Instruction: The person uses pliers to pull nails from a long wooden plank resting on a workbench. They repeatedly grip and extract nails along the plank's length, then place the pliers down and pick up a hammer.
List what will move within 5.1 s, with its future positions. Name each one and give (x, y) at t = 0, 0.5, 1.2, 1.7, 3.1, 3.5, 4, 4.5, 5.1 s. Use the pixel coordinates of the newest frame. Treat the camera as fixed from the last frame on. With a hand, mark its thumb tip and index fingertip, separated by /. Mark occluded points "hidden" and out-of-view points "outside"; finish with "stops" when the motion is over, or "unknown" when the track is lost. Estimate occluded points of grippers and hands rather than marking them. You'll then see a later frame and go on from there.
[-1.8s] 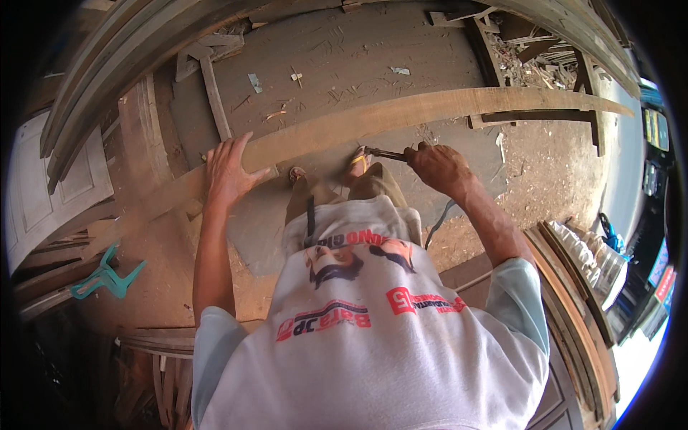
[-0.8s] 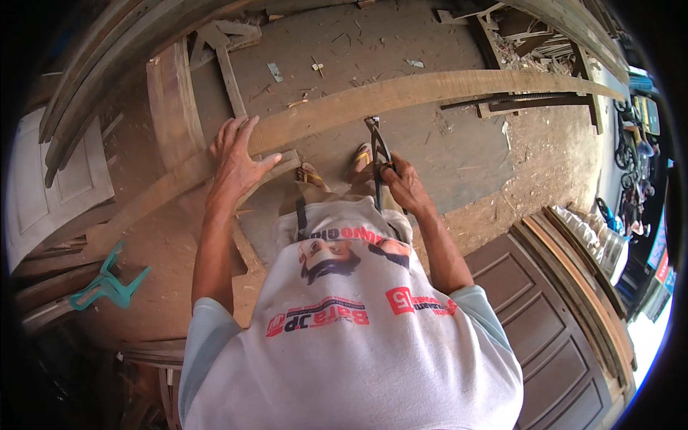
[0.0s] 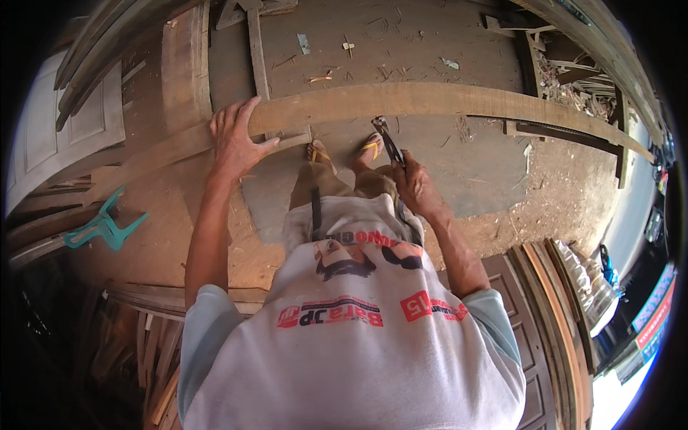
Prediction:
metal pincer pliers: (390, 143) (418, 151) (335, 147) (338, 146) (323, 151) (337, 149) (348, 154) (319, 151) (326, 141)
left hand: (271, 139)/(257, 97) (259, 134)/(251, 96) (280, 125)/(270, 87) (281, 126)/(271, 88) (281, 129)/(269, 90) (279, 130)/(268, 92) (276, 133)/(266, 94) (282, 128)/(272, 90) (277, 129)/(266, 91)
right hand: (393, 164)/(394, 163) (433, 168)/(428, 156) (335, 171)/(338, 163) (338, 166)/(343, 166) (319, 166)/(317, 172) (338, 162)/(345, 167) (354, 169)/(359, 171) (317, 165)/(320, 165) (333, 159)/(339, 159)

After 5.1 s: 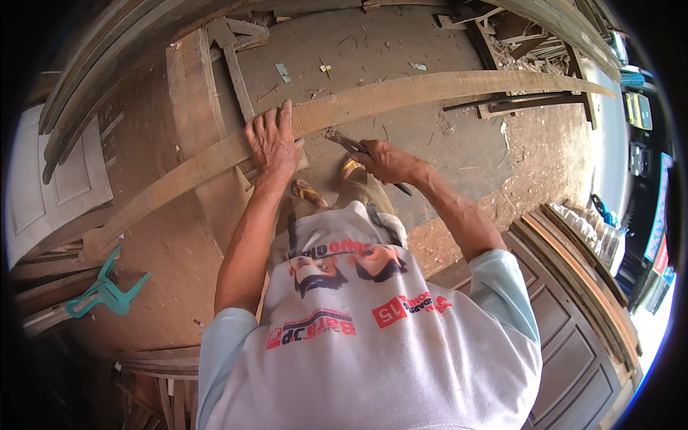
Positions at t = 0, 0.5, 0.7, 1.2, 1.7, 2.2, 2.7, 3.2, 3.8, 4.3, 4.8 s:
metal pincer pliers: (349, 144) (366, 159) (383, 151) (397, 195) (387, 230) (408, 170) (370, 174) (365, 172) (386, 145) (374, 178) (314, 189)
left hand: (297, 141)/(287, 102) (282, 150)/(272, 111) (277, 150)/(266, 113) (253, 161)/(236, 116) (260, 167)/(249, 134) (302, 161)/(290, 100) (276, 173)/(268, 133) (276, 171)/(268, 132) (272, 175)/(266, 134) (229, 200)/(195, 155) (209, 207)/(185, 172)
right hand: (360, 158)/(363, 159) (382, 178)/(384, 180) (392, 170)/(390, 169) (391, 209)/(391, 210) (382, 238)/(383, 242) (409, 181)/(399, 177) (380, 198)/(373, 188) (371, 196)/(366, 186) (418, 150)/(414, 145) (386, 199)/(380, 191) (320, 215)/(321, 197)

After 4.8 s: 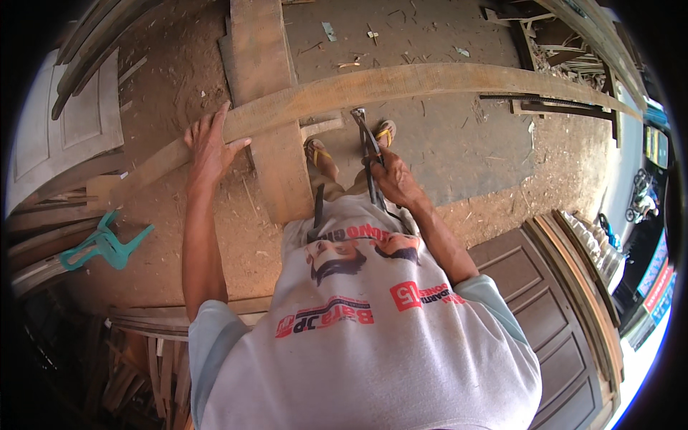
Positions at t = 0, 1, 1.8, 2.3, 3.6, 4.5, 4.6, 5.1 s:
metal pincer pliers: (369, 140) (373, 130) (389, 165) (372, 186) (356, 150) (363, 146) (368, 145) (432, 125)
left hand: (246, 144)/(225, 103) (245, 144)/(224, 104) (230, 158)/(208, 109) (179, 166)/(165, 128) (236, 155)/(227, 116) (237, 160)/(228, 121) (238, 157)/(229, 117) (195, 180)/(178, 135)
right hand: (373, 167)/(373, 150) (383, 154)/(385, 153) (398, 179)/(394, 173) (370, 207)/(369, 193) (357, 180)/(356, 171) (363, 176)/(364, 168) (370, 167)/(375, 159) (442, 147)/(443, 137)

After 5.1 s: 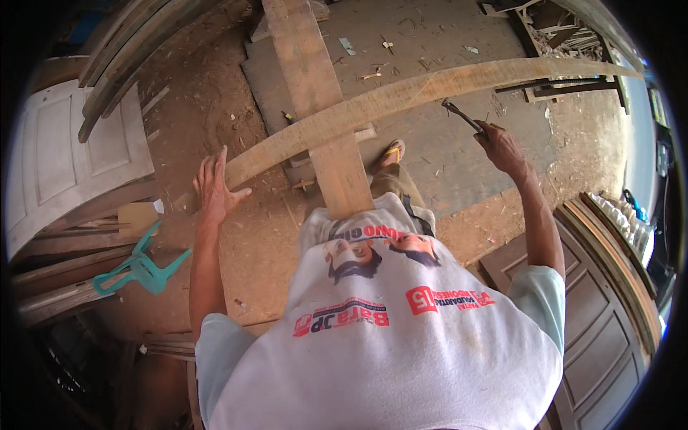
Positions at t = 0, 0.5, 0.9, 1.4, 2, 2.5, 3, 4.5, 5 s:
metal pincer pliers: (463, 116) (430, 173) (413, 142) (402, 140) (436, 116) (390, 159) (332, 168) (393, 143) (327, 182)
left hand: (244, 191)/(225, 147) (250, 185)/(239, 150) (273, 167)/(263, 134) (272, 167)/(263, 136) (272, 167)/(261, 136) (273, 171)/(265, 136) (279, 162)/(273, 129) (278, 169)/(269, 136) (240, 187)/(230, 148)
right hand: (476, 135)/(475, 126) (432, 193)/(429, 182) (419, 170)/(415, 160) (411, 167)/(408, 162) (461, 124)/(462, 121) (401, 179)/(400, 175) (340, 193)/(338, 179) (411, 154)/(417, 155) (340, 207)/(334, 189)

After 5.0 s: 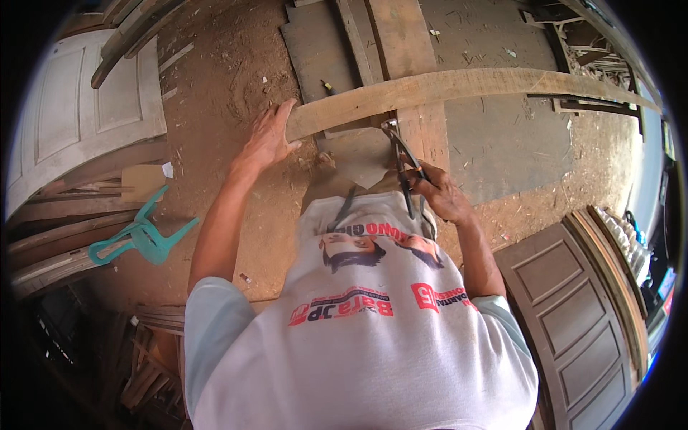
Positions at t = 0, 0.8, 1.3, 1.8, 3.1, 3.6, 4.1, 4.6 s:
metal pincer pliers: (402, 154) (369, 150) (413, 128) (367, 158) (313, 164) (316, 161) (313, 164) (328, 157)
left hand: (294, 146)/(289, 100) (297, 137)/(298, 111) (299, 141)/(296, 108) (301, 110)/(303, 106) (308, 106)/(308, 98) stops
right hand: (416, 181)/(406, 162) (370, 175)/(369, 168) (439, 138)/(443, 134) (380, 183)/(377, 169) (314, 186)/(312, 188) (316, 185)/(320, 184) (312, 185)/(312, 180) (335, 180)/(337, 174)

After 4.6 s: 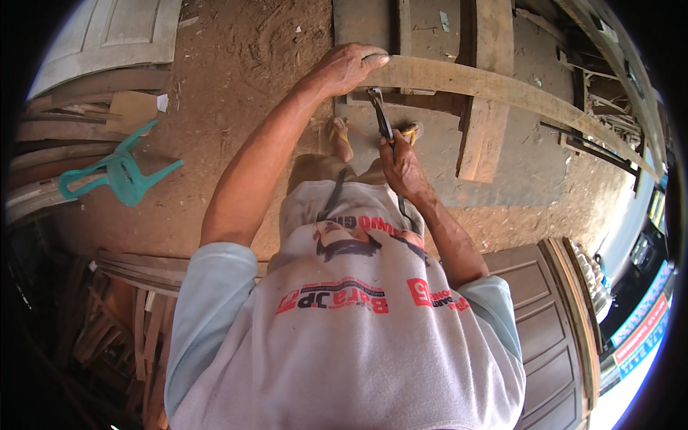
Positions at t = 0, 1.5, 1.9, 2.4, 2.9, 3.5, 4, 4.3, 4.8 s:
metal pincer pliers: (383, 118) (371, 117) (370, 118) (384, 124) (343, 124) (422, 139) (377, 131) (360, 127) (370, 127)
left hand: (389, 60)/(380, 54) (346, 86)/(355, 54) (343, 83)/(353, 57) (372, 76)/(350, 53) (382, 64)/(357, 57) (386, 68)/(358, 62) (382, 67)/(364, 54) (386, 69)/(360, 63) (385, 69)/(359, 66)
right hand: (385, 143)/(385, 138) (374, 149)/(392, 119) (362, 148)/(376, 128) (374, 154)/(384, 136) (346, 149)/(362, 134) (384, 147)/(395, 142) (366, 156)/(362, 149) (358, 156)/(352, 151) (365, 150)/(361, 154)

